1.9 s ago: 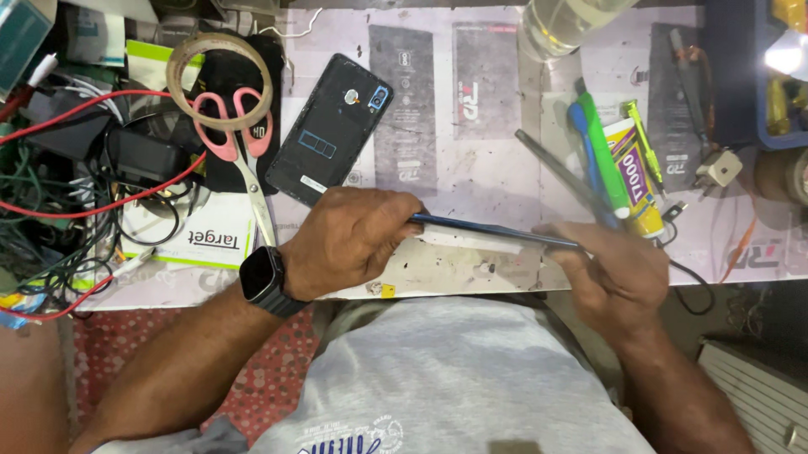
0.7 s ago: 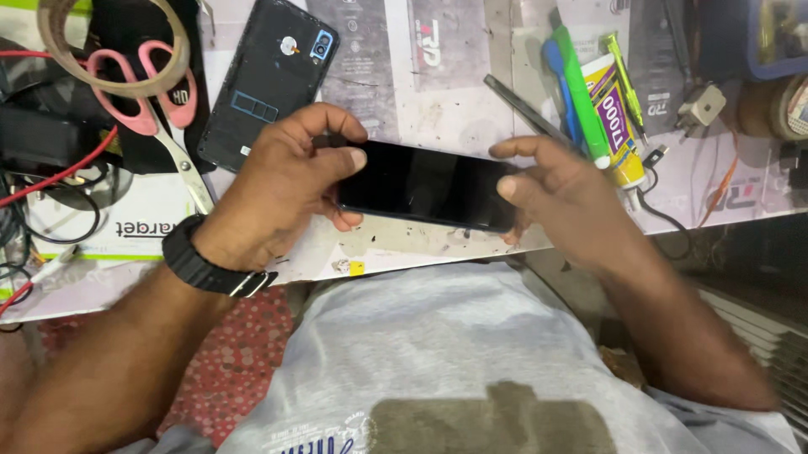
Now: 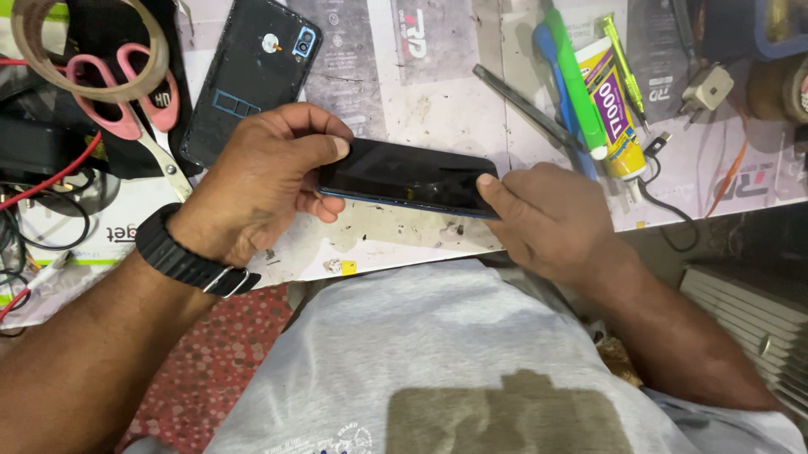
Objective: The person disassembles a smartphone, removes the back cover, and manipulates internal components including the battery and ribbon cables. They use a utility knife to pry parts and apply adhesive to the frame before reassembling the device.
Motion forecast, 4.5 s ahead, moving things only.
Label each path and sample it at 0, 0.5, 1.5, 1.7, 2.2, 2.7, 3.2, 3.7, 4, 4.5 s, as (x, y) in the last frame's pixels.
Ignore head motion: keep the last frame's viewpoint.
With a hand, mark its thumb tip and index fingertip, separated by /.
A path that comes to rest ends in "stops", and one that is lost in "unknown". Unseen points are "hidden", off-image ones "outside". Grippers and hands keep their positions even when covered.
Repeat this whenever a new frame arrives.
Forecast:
smartphone body with orange ribbon cables: (407, 178) (412, 177) (439, 171) (442, 170) (446, 170) (444, 168) (412, 168) (411, 167) (412, 166) (430, 162)
blue and black phone midframe: (404, 204) (409, 198) (444, 184) (447, 183) (449, 181) (445, 181) (411, 188) (414, 189) (412, 185) (433, 178)
left hand: (340, 142)/(349, 141) (332, 127)/(344, 142) (412, 198)/(422, 179) (415, 195)/(427, 177) (424, 183)/(432, 161) (431, 188)/(428, 162) (379, 186)/(373, 164) (367, 186)/(369, 170) (373, 181)/(379, 159) (413, 176)/(418, 159)
right hand: (492, 214)/(480, 180) (492, 208)/(485, 172) (488, 197)/(489, 164) (489, 197)/(490, 162) (479, 196)/(486, 161) (478, 196)/(489, 162) (478, 204)/(483, 162) (475, 199)/(480, 164) stops

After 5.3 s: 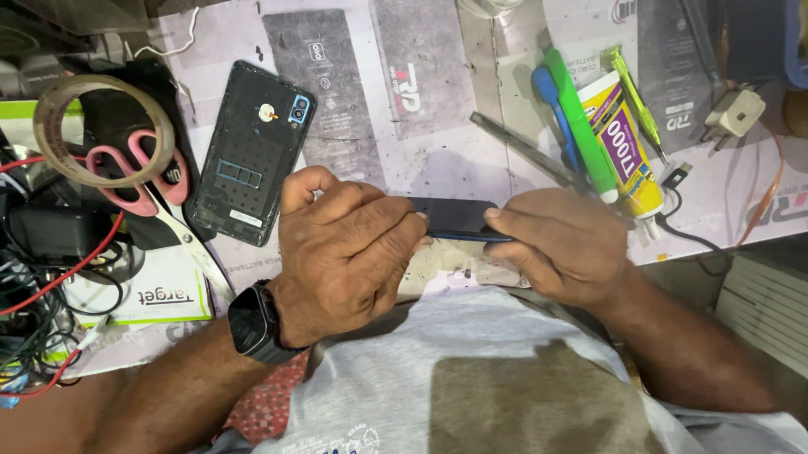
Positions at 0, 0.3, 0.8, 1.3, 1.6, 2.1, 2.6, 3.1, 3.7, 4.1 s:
smartphone body with orange ribbon cables: (437, 217) (437, 216) (437, 218) (438, 216) (434, 218) (406, 228) (397, 225) (375, 225) (367, 233) (365, 233)
blue and black phone midframe: (439, 235) (440, 233) (439, 237) (440, 238) (439, 240) (407, 246) (400, 242) (375, 240) (369, 244) (366, 244)
left hand: (415, 235)/(423, 222) (417, 234)/(423, 222) (416, 239)/(422, 225) (416, 237)/(424, 224) (417, 239)/(424, 226) (369, 252)/(360, 235) (358, 246)/(353, 236) (355, 246)/(346, 234) (348, 264)/(327, 241) (347, 265)/(325, 244)
right hand: (487, 250)/(496, 212) (486, 249)/(495, 214) (484, 253)/(497, 216) (470, 259)/(484, 222) (465, 251)/(479, 228) (479, 247)/(484, 229) (469, 245)/(474, 219) (400, 246)/(394, 225) (418, 246)/(411, 232) (412, 247)/(408, 232)

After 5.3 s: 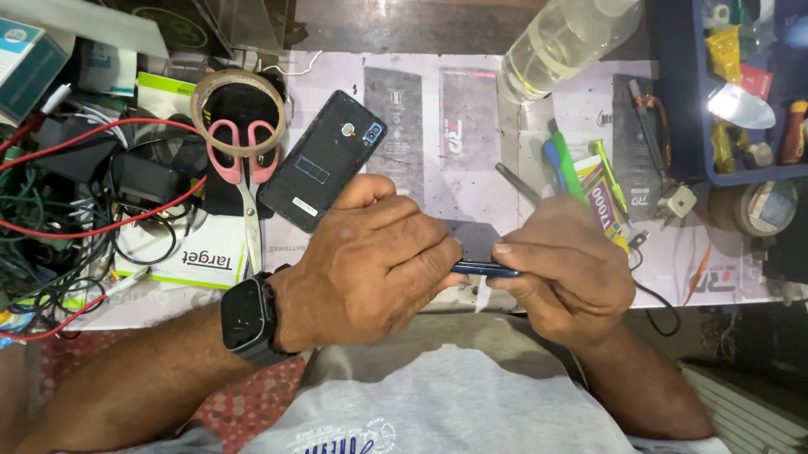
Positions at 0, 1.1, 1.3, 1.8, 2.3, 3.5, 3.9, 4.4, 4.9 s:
smartphone body with orange ribbon cables: (476, 246) (482, 245) (484, 243) (484, 251) (433, 217) (432, 214) (435, 213) (424, 215) (423, 214)
blue and black phone midframe: (477, 269) (483, 266) (484, 273) (486, 276) (431, 218) (427, 222) (426, 230) (416, 230) (415, 234)
left hand: (461, 281)/(456, 247) (478, 279)/(476, 249) (464, 282)/(481, 252) (455, 274)/(470, 250) (382, 210)/(386, 184) (377, 191)/(396, 176) (372, 196)/(394, 181) (363, 200)/(380, 184) (352, 194)/(376, 181)
right hand: (491, 274)/(503, 250) (485, 280)/(499, 250) (486, 280)/(498, 257) (481, 283)/(503, 249) (453, 242)/(469, 214) (461, 244)/(468, 224) (459, 235)/(465, 224) (451, 246)/(469, 240) (450, 259)/(438, 238)

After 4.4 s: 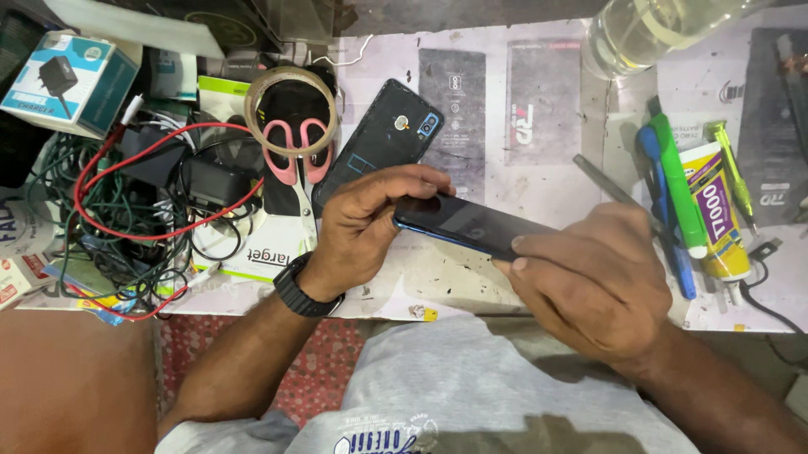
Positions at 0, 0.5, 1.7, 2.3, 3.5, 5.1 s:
smartphone body with orange ribbon cables: (477, 230) (479, 227) (491, 226) (500, 245) stops
blue and black phone midframe: (467, 246) (470, 248) (492, 225) (500, 244) (498, 243) (362, 156)
left hand: (414, 209)/(431, 194) (403, 202)/(426, 192) (433, 212)/(442, 180) (463, 212)/(467, 175) (466, 210)/(469, 182) (333, 102)/(330, 100)
right hand: (506, 266)/(525, 264) (506, 277)/(489, 259) (529, 238)/(534, 220) (538, 236)/(537, 220) (520, 319)/(559, 246) (518, 312)/(556, 234)

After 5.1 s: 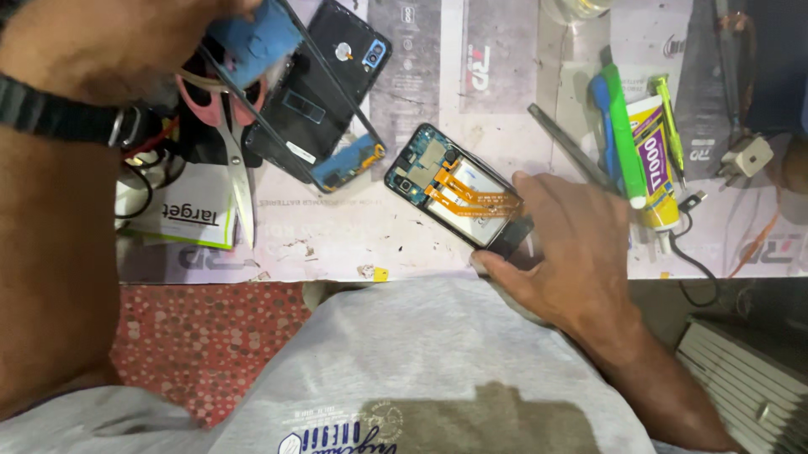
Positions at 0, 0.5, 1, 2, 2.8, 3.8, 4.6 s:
smartphone body with orange ribbon cables: (460, 190) (483, 191) (439, 172) (446, 165) stops
blue and black phone midframe: (297, 91) (302, 84) (309, 76) stops
yellow and purple T7000 glue tube: (653, 160) (653, 160) (653, 160) (653, 160) (653, 160) (653, 160) (704, 132)
right hand: (478, 262)/(520, 175) (491, 257)/(532, 182) (448, 270)/(488, 198) (514, 254)/(522, 237) (557, 224)/(565, 213) outside (677, 192)/(735, 148)

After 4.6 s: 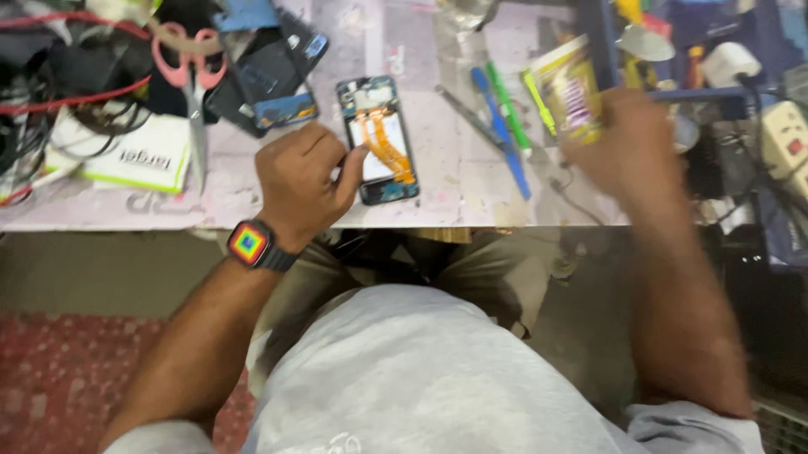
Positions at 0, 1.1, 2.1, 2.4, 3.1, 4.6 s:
smartphone body with orange ribbon cables: (377, 140) (377, 140) (377, 140) (388, 131) (386, 117) (368, 129)
yellow and purple T7000 glue tube: (571, 95) (524, 187) (567, 167) (539, 156) (485, 122) (490, 158)
small white glue cap: hidden (444, 177) (482, 155) hidden hidden (373, 74)
left hand: (365, 148)/(341, 163) (446, 168)/(439, 187) (465, 152)/(484, 123) (388, 132)/(351, 96) (398, 118)/(354, 108) (353, 153)/(335, 93)
right hand: (564, 145)/(595, 107) (500, 189)/(504, 163) (567, 163)/(553, 147) (531, 159)/(534, 134) (472, 116)/(464, 106) (462, 173)/(471, 144)

